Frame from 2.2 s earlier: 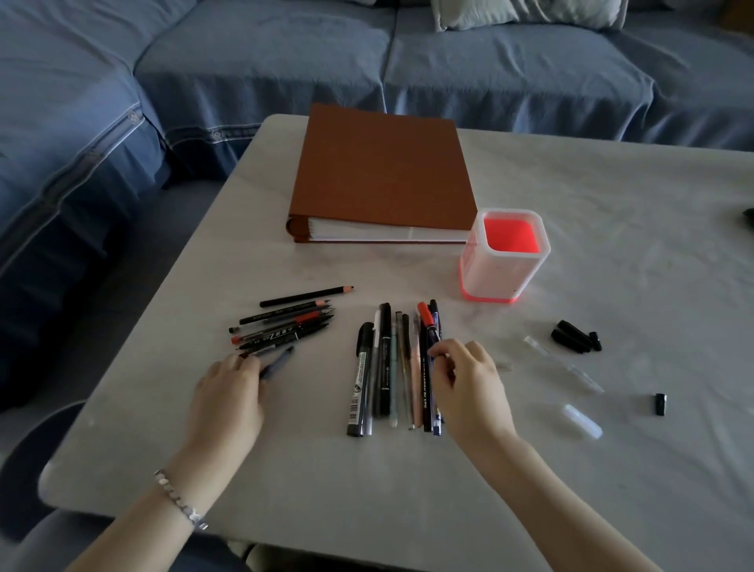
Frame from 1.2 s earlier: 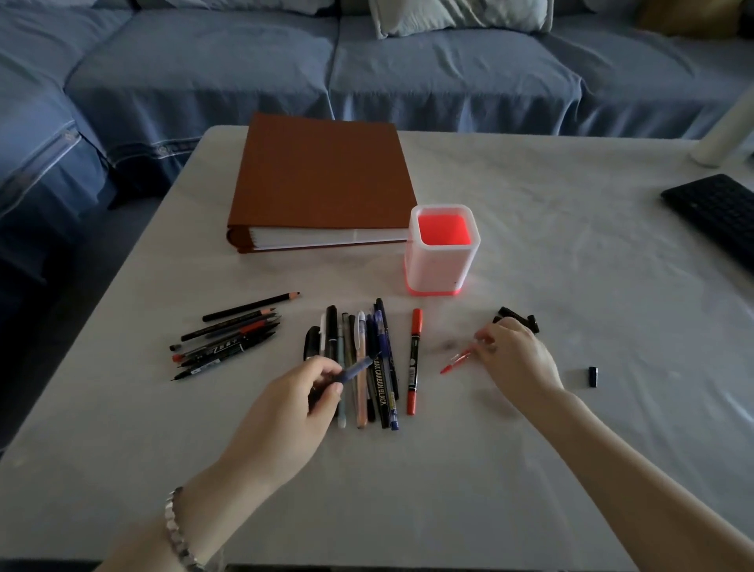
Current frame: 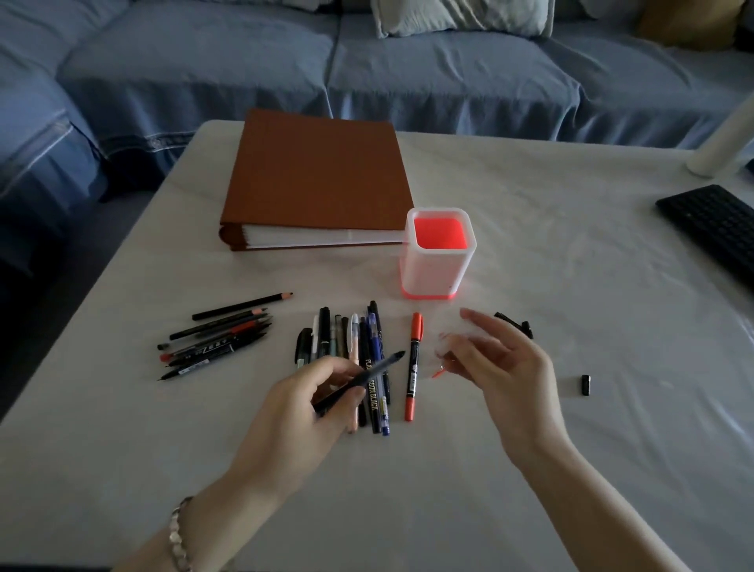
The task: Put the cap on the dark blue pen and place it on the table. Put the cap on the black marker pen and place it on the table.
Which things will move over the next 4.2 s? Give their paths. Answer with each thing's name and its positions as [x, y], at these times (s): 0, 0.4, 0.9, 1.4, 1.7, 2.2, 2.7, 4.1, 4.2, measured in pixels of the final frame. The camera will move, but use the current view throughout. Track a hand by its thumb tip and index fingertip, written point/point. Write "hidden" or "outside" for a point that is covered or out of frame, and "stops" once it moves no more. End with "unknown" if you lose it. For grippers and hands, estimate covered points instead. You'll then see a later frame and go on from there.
dark blue pen: [359, 381] [362, 383] [348, 382] [365, 393] [364, 403] [368, 409] [382, 386] [399, 384] [399, 384]
frosted translucent pen cap: [445, 346] [424, 350] [445, 355] [438, 375] [434, 384] [417, 404] [422, 360] [394, 336] [394, 336]
black twin-tip marker with white lettering: [214, 356] [214, 356] [214, 356] [214, 356] [214, 356] [214, 356] [214, 356] [322, 357] [328, 364]
left hand: [363, 391]/[372, 383] [366, 394]/[374, 384] [352, 395]/[363, 380] [366, 408]/[377, 390] [371, 415]/[380, 397] [375, 416]/[385, 394] [357, 398]/[370, 395] [329, 355]/[333, 331] [335, 363]/[342, 339]
right hand: [447, 335]/[457, 310] [433, 343]/[439, 319] [442, 349]/[438, 318] [428, 374]/[425, 367] [425, 400]/[418, 375] [394, 420]/[391, 403] [389, 389]/[400, 369] [508, 322]/[506, 312] [505, 320]/[501, 315]

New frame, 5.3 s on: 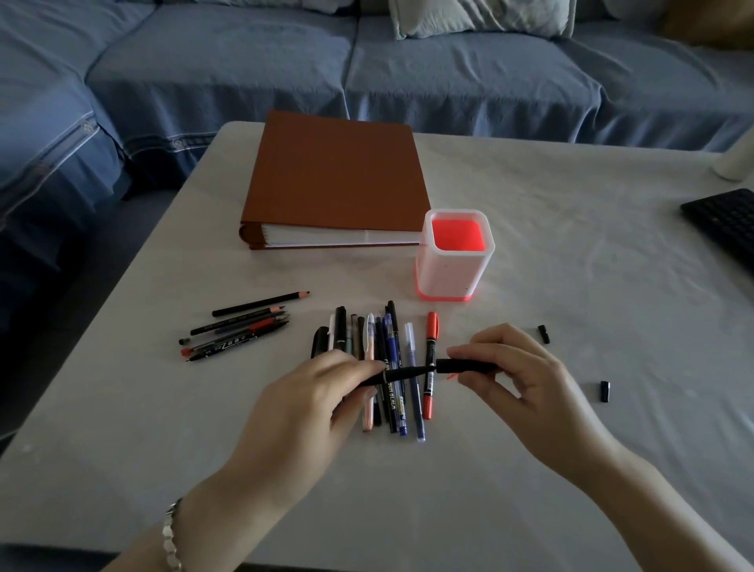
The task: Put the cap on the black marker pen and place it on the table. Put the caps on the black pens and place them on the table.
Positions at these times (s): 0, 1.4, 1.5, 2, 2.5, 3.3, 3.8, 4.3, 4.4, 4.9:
black twin-tip marker with white lettering: [383, 377] [358, 347] [356, 347] [357, 355] [382, 390] [426, 345] [408, 359] stops
large black marker cap: [463, 366] [311, 323] [308, 329] [303, 342] [328, 386] [401, 310] [403, 324] stops
small black marker cap: [543, 334] [508, 326] [480, 339] [438, 370] [446, 389] [453, 381] [435, 392] [418, 404] stops
black twin-tip marker with white lettering: [238, 340] [238, 340] [238, 340] [238, 340] [238, 340] [238, 340] [243, 355] [352, 353] [361, 354] [374, 362]
small black marker cap: [604, 390] [604, 390] [604, 390] [604, 390] [604, 390] [604, 390] [604, 390] [604, 390] [604, 389] [479, 358]
left hand: [374, 386]/[388, 365] [347, 333]/[339, 326] [346, 335]/[333, 328] [345, 345]/[329, 339] [378, 395]/[377, 391] [294, 362]/[290, 337] [247, 364]/[245, 352] [358, 354]/[362, 353] [367, 357]/[373, 358] [377, 367]/[388, 352]
right hand: [457, 374]/[438, 352] [503, 332]/[499, 329] [478, 345]/[476, 340] [428, 373]/[426, 369] [439, 391]/[425, 382] [445, 379]/[440, 391] [423, 381]/[419, 372] [586, 382]/[591, 365] [592, 386]/[594, 373] [466, 362]/[452, 353]

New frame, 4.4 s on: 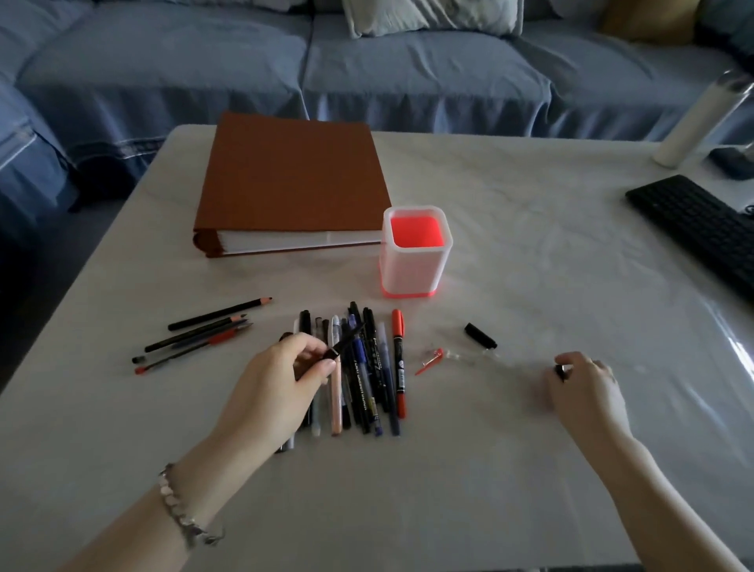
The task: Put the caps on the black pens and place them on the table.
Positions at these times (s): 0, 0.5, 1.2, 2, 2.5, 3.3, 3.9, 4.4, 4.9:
black twin-tip marker with white lettering: [323, 357] [334, 365] [282, 345] [294, 353] [295, 363] [321, 392] [323, 394] [305, 377] [308, 379]
large black marker cap: [481, 336] [481, 336] [481, 336] [481, 336] [481, 336] [481, 336] [481, 336] [481, 336] [474, 322]
small black marker cap: [561, 372] [433, 353] [374, 367] [370, 374] [377, 378] [384, 406] [380, 405] [432, 388] [471, 376]
left hand: [330, 360]/[336, 360] [339, 369]/[351, 353] [281, 326]/[301, 324] [285, 334]/[314, 319] [292, 348]/[304, 347] [330, 387]/[327, 383] [330, 386]/[329, 385] [306, 360]/[307, 363] [323, 369]/[332, 374]
right hand: [552, 370]/[554, 357] [429, 357]/[412, 349] [376, 374]/[368, 360] [373, 380]/[363, 366] [377, 386]/[370, 373] [383, 408]/[366, 399] [374, 412]/[369, 398] [441, 384]/[440, 370] [469, 322]/[469, 316]

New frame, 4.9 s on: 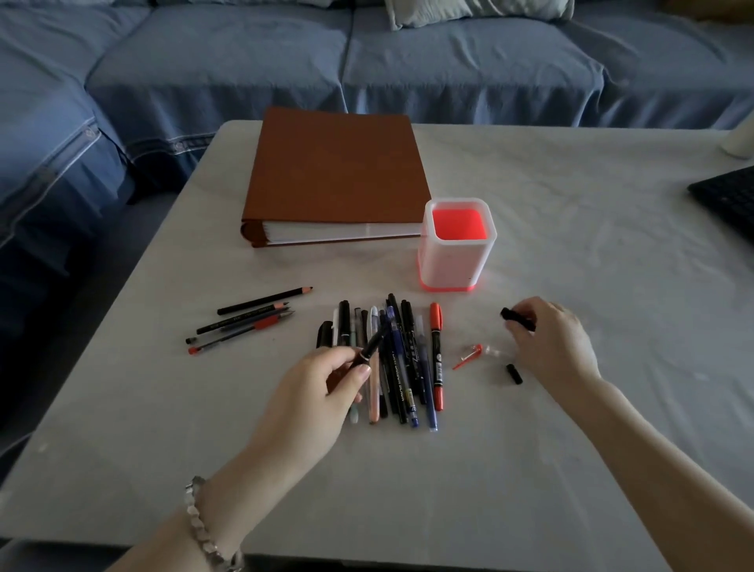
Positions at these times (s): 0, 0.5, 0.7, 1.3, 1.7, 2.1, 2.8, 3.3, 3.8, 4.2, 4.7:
black twin-tip marker with white lettering: [353, 366] [390, 380] [390, 394] [341, 372] [290, 356] [305, 360] [335, 339] [297, 337] [310, 343] [316, 344] [302, 338]
large black marker cap: [518, 318] [473, 358] [453, 381] [365, 353] [291, 320] [285, 311] [294, 307] [232, 324] [238, 326] [240, 321] [229, 306]
black marker with gold lettering: [403, 342] [403, 342] [403, 342] [403, 342] [399, 341] [400, 323] [355, 326] [300, 312] [311, 312] [316, 310] [319, 309]
small black marker cap: hidden hidden hidden hidden hidden hidden [406, 355] [390, 367] [384, 366] [385, 364] [426, 349]
left hand: [365, 358]/[374, 363] [397, 388]/[410, 367] [411, 402]/[418, 386] [353, 365]/[353, 389] [301, 347]/[314, 355] [329, 342]/[335, 350] [346, 308]/[360, 311] [290, 302]/[301, 300] [305, 302]/[317, 290] [317, 299]/[336, 293] [314, 293]/[328, 286]
right hand: [510, 318]/[511, 312] [453, 364]/[446, 356] [434, 386]/[422, 379] [409, 362]/[397, 334] [418, 337]/[415, 343] [400, 328]/[415, 348] [409, 352]/[411, 376] [389, 375]/[368, 351] [379, 373]/[363, 350] [378, 372]/[364, 370] [422, 359]/[410, 361]

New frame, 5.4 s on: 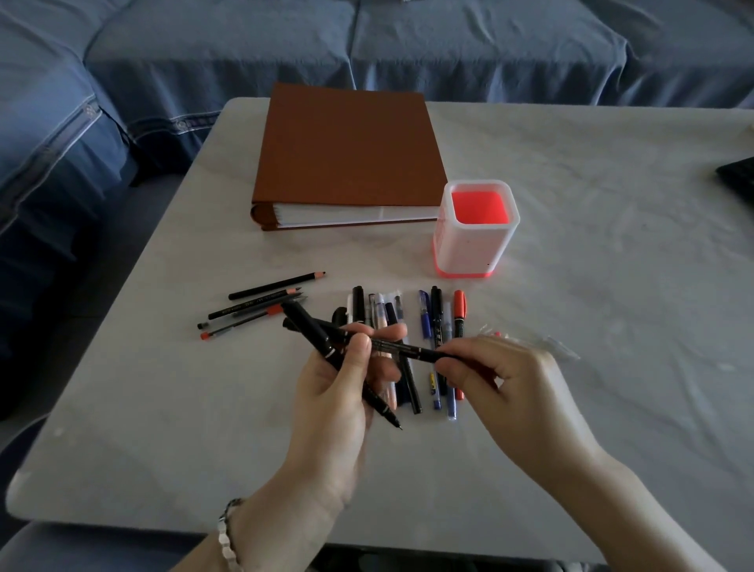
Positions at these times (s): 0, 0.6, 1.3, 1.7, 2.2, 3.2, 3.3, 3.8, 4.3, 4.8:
black twin-tip marker with white lettering: [438, 339] [438, 339] [420, 316] [375, 323] [294, 288] [326, 295] [324, 293] [349, 296] [369, 309] [381, 319]
large black marker cap: [436, 303] [436, 303] [416, 280] [344, 293] [248, 279] [281, 295] [282, 300] [305, 291] [321, 295] [327, 307]
small black marker cap: hidden hidden hidden [433, 349] [470, 343] [401, 359] [401, 360] [395, 379] [378, 410] [391, 423]
black twin-tip marker with white lettering: [345, 368] [300, 374] [334, 354] [363, 348] [291, 317] [332, 332] [331, 333] [332, 332] [336, 346] [342, 359]
large black marker cap: [307, 327] [293, 326] [318, 307] [334, 301] [245, 293] [275, 309] [272, 306] [287, 298] [303, 301] [305, 312]
small black marker cap: [530, 362] [530, 362] [530, 362] [530, 362] [530, 362] [530, 362] [530, 362] [527, 348] [498, 348] [458, 352]
black marker with gold lettering: [370, 342] [421, 337] [412, 336] stops
small black marker cap: [438, 356] [428, 370] [419, 383] stops
left hand: [367, 334]/[381, 333] [326, 346]/[338, 337] [353, 323]/[363, 317] [388, 300]/[415, 309] [299, 278]/[309, 282] [336, 277]/[351, 276] [338, 277]/[354, 274] [351, 284]/[362, 291] [358, 300]/[368, 305] [365, 305]/[379, 312]
right hand: [438, 362]/[426, 367] [438, 352]/[453, 392] [428, 337]/[444, 356] [430, 342]/[438, 376] [474, 359]/[470, 373] [394, 367]/[392, 360] [396, 367]/[390, 364] [484, 338]/[479, 345] [495, 354]/[490, 354] [442, 363]/[444, 361]

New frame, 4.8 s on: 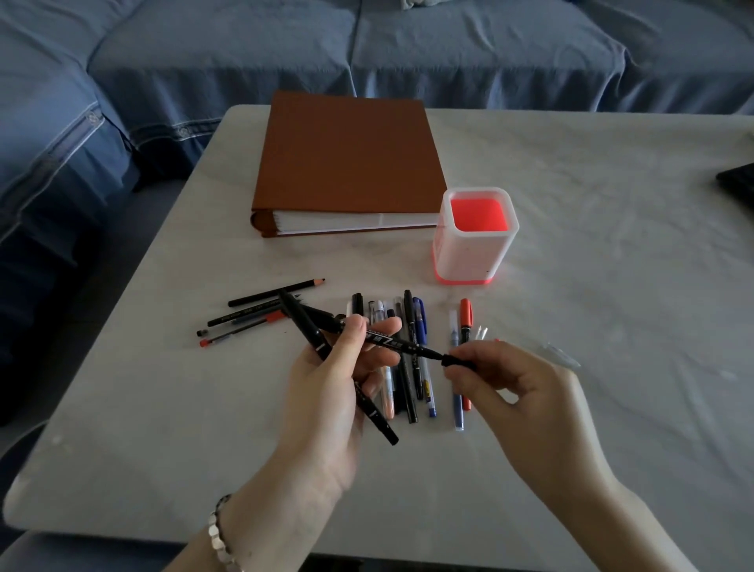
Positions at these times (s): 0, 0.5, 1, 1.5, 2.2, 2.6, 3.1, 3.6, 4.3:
black twin-tip marker with white lettering: [375, 337] [373, 339] [381, 346] [363, 370] [429, 325] [418, 335] [414, 341] [389, 333] [316, 325]
large black marker cap: [323, 320] [318, 320] [330, 330] [317, 350] [406, 289] [390, 301] [388, 308] [364, 299] [261, 305]
small black marker cap: [389, 434] [392, 435] [404, 445] [372, 467] [343, 434] [333, 422] hidden hidden hidden
black twin-tip marker with white lettering: [339, 369] [337, 371] [350, 381] [330, 403] [292, 364] [326, 369] [313, 333] [313, 333] hidden
large black marker cap: [303, 322] [297, 326] [309, 333] [301, 356] [301, 325] [322, 322] [314, 325] [314, 325] hidden
small black marker cap: [456, 362] [456, 363] [453, 366] [415, 390] [456, 369] [448, 377] [445, 384] [422, 377] hidden
black marker with silver bands: [357, 305] [357, 305] [357, 305] [357, 305] [357, 305] [357, 305] [361, 349] [310, 347] [308, 340]
left hand: [363, 314]/[377, 321] [361, 315]/[370, 327] [380, 327]/[389, 337] [359, 353]/[370, 361] [316, 342]/[312, 337] [340, 349]/[334, 325] [370, 348]/[353, 363] [347, 312]/[348, 362] [315, 295]/[359, 285]
right hand: [441, 372]/[442, 371] [439, 372]/[438, 365] [442, 372]/[434, 363] [408, 392]/[394, 397] [454, 372]/[457, 406] [444, 379]/[450, 412] [442, 386]/[446, 418] [419, 379]/[421, 411] [452, 373]/[418, 384]

